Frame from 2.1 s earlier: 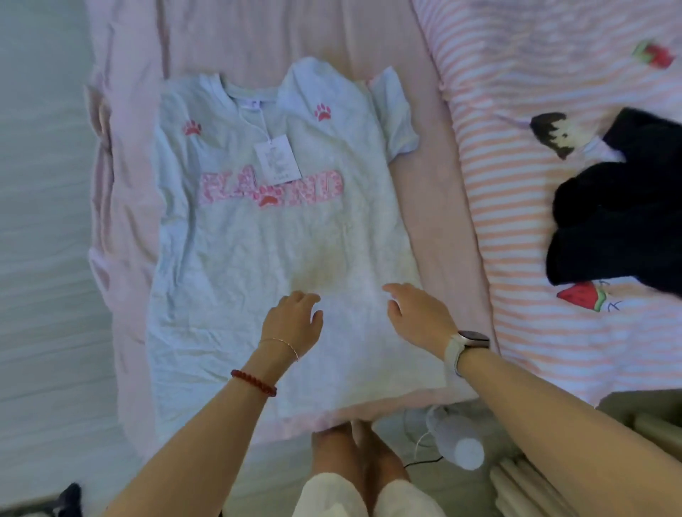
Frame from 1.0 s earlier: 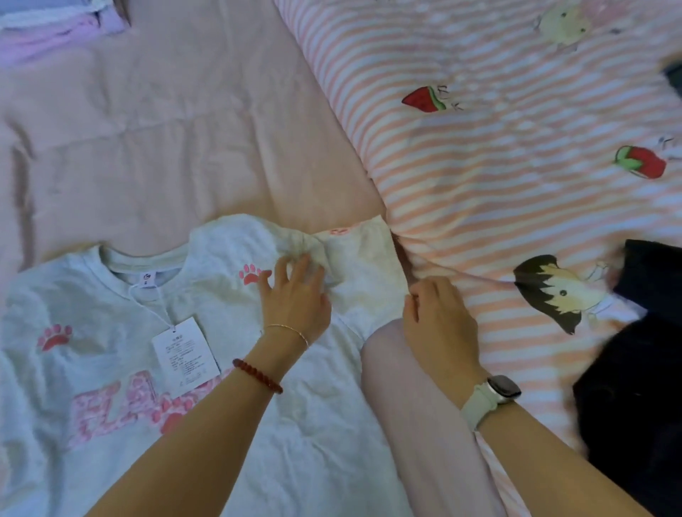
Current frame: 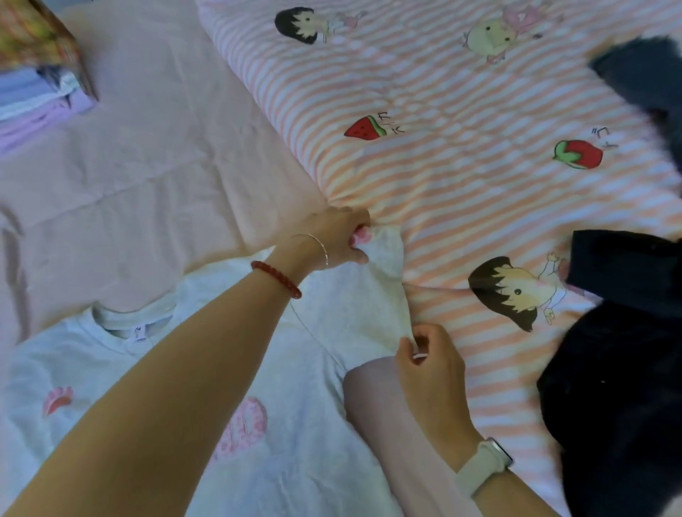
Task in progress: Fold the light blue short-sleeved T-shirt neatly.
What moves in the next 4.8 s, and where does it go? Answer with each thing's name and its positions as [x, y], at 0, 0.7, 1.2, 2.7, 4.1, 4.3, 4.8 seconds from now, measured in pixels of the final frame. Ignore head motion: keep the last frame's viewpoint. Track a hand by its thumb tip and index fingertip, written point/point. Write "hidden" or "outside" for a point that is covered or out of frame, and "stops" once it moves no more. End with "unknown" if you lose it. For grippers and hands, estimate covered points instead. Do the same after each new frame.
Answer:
light blue T-shirt: [240, 426] [207, 471] [207, 480] outside [169, 508] [199, 482] [198, 480]
left hand: [366, 255]/[361, 232] [283, 281]/[295, 260] [251, 310]/[248, 311] [26, 491]/[5, 483] [50, 486]/[27, 488] [107, 454]/[84, 466] outside
right hand: [401, 336]/[404, 335] [336, 348]/[326, 337] [324, 420]/[301, 369] [173, 484]/[150, 446] [83, 401]/[105, 379] [89, 372]/[120, 351] [127, 348]/[131, 344]

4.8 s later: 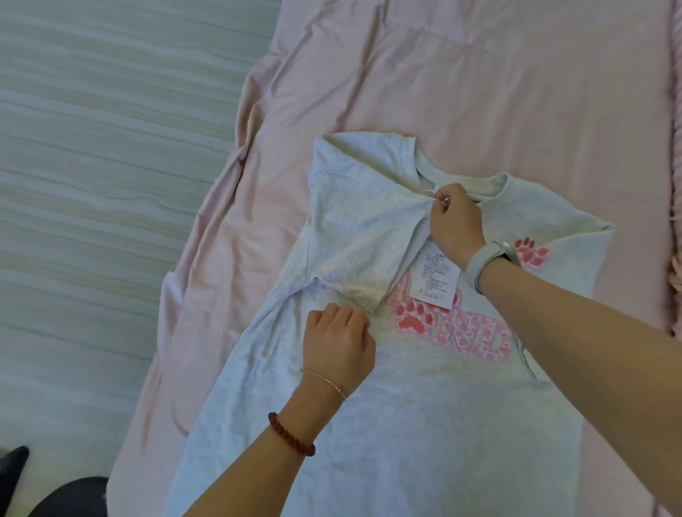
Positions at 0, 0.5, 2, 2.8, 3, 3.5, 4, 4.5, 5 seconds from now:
light blue T-shirt: [416, 346] [418, 349] [408, 348] [413, 339] [413, 339] [410, 326] [392, 426] [376, 432] [384, 442]
left hand: [355, 332]/[359, 332] [356, 319]/[359, 296] [259, 265]/[260, 250] [355, 191]/[369, 153] [375, 188]/[398, 130] [390, 137]/[370, 143] [321, 329]/[338, 316] [260, 443]/[289, 423] [253, 385]/[245, 385]
right hand: [441, 200]/[434, 198] [400, 229]/[394, 205] [364, 154]/[360, 140] [519, 225]/[513, 198] [526, 228]/[540, 182] [542, 222]/[553, 210] [558, 373]/[564, 374] outside/[506, 480] [472, 481]/[453, 462]

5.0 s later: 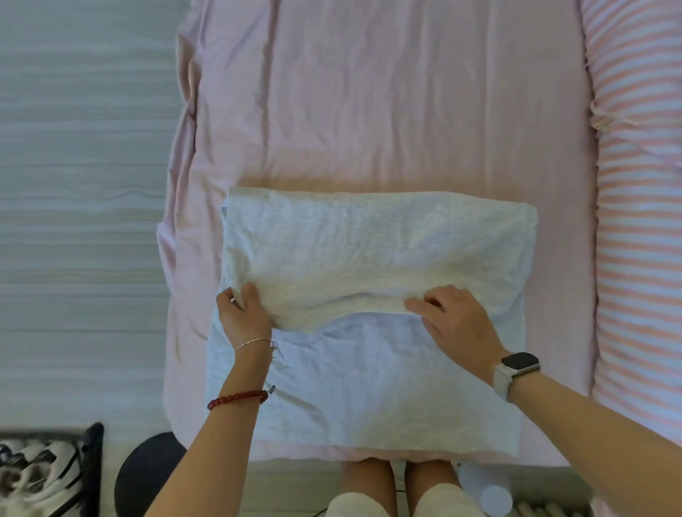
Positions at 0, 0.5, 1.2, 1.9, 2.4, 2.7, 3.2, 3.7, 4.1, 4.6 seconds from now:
light blue T-shirt: [371, 320] [375, 321] [371, 309] [371, 309] [367, 296] [378, 247] [384, 252] [378, 272] stops
left hand: [245, 284]/[241, 289] [239, 233]/[244, 257] [354, 232]/[349, 201] [267, 199]/[255, 175] [270, 202]/[269, 192] [248, 109]/[243, 107] [228, 225]/[241, 225] [245, 324]/[254, 324] [260, 280]/[246, 264] [225, 207]/[229, 224]
right hand: [435, 318]/[415, 305] [369, 274]/[359, 245] [404, 233]/[400, 202] [458, 209]/[461, 182] [466, 212]/[472, 209] [503, 126]/[513, 132] [540, 247]/[519, 230] [515, 330]/[495, 320] [433, 293]/[429, 281] [399, 237]/[400, 211]

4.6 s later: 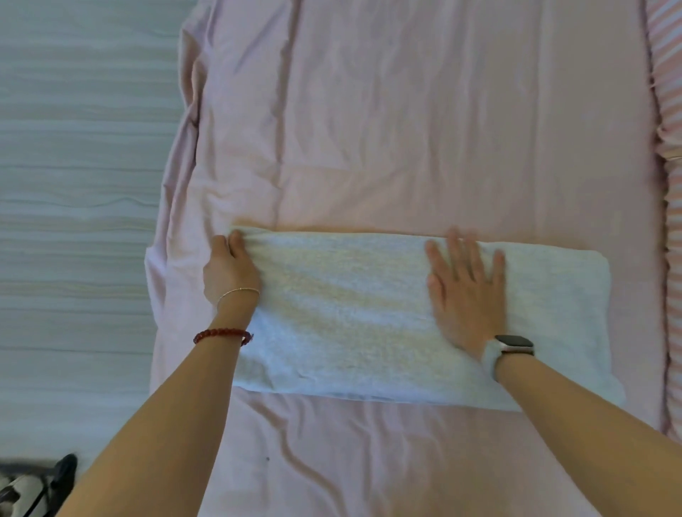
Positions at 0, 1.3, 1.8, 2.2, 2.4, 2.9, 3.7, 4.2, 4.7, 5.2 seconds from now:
light blue T-shirt: [410, 320] [376, 313] [414, 322] [370, 336] [323, 321] [301, 305] [294, 313] [301, 322] [300, 319] [305, 315]
left hand: [227, 233]/[231, 253] [545, 432]/[554, 386] [472, 380]/[462, 347] [312, 339]/[334, 340] [241, 348]/[277, 351] [237, 346]/[249, 350] [356, 386]/[334, 353] [345, 381]/[370, 388] [329, 372]/[330, 364] [335, 373]/[344, 382]
right hand: [433, 276]/[432, 244] [592, 249]/[585, 253] [584, 340]/[590, 337] [395, 339]/[380, 291] [305, 319]/[297, 320] [285, 335]/[279, 296] [383, 348]/[348, 314] [360, 355]/[324, 335] [370, 267]/[369, 242] [384, 242]/[389, 247]

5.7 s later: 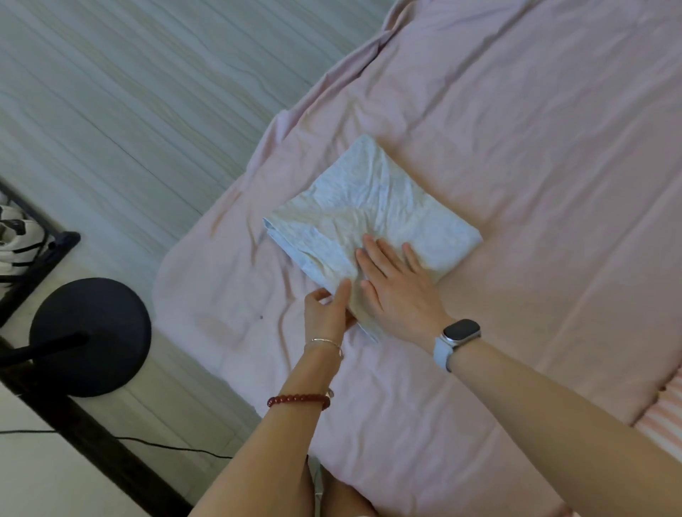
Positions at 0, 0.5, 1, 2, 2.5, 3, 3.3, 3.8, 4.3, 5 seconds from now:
light blue T-shirt: [368, 226] [375, 234] [375, 234] [374, 250] [146, 321] outside outside outside outside outside
left hand: [347, 281]/[350, 290] [350, 239]/[350, 226] [344, 239]/[337, 198] [341, 196]/[335, 167] [38, 274]/[23, 238] outside outside outside outside outside
right hand: [362, 279]/[359, 247] [380, 270]/[376, 239] [447, 262]/[469, 236] [413, 273]/[434, 268] [231, 312]/[253, 263] outside outside outside outside outside

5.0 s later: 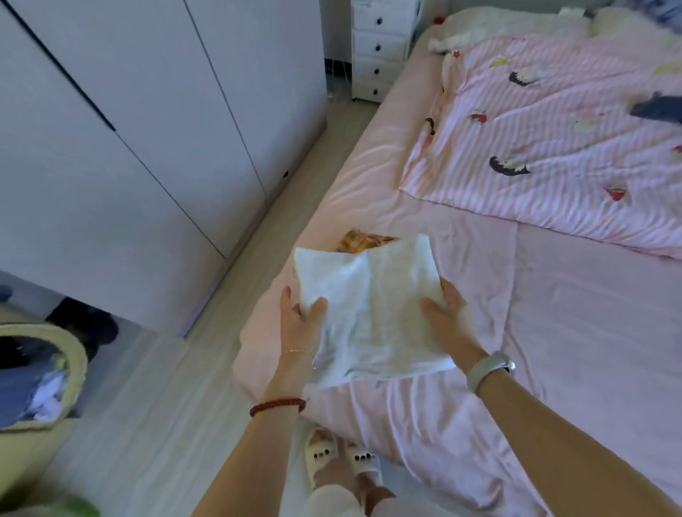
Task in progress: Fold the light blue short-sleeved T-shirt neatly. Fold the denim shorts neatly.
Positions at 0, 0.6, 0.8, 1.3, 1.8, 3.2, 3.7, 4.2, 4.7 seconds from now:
light blue T-shirt: [373, 311] [369, 286] [369, 286] [369, 286] [369, 286] hidden hidden hidden hidden
left hand: [324, 301]/[289, 285] [331, 316]/[327, 330] [308, 285]/[284, 276] [365, 291]/[366, 265] [420, 299]/[420, 277] outside outside outside outside
right hand: [421, 300]/[426, 280] [394, 235]/[386, 216] [411, 272]/[411, 251] [379, 292]/[388, 271] [485, 341]/[486, 325] outside outside outside outside

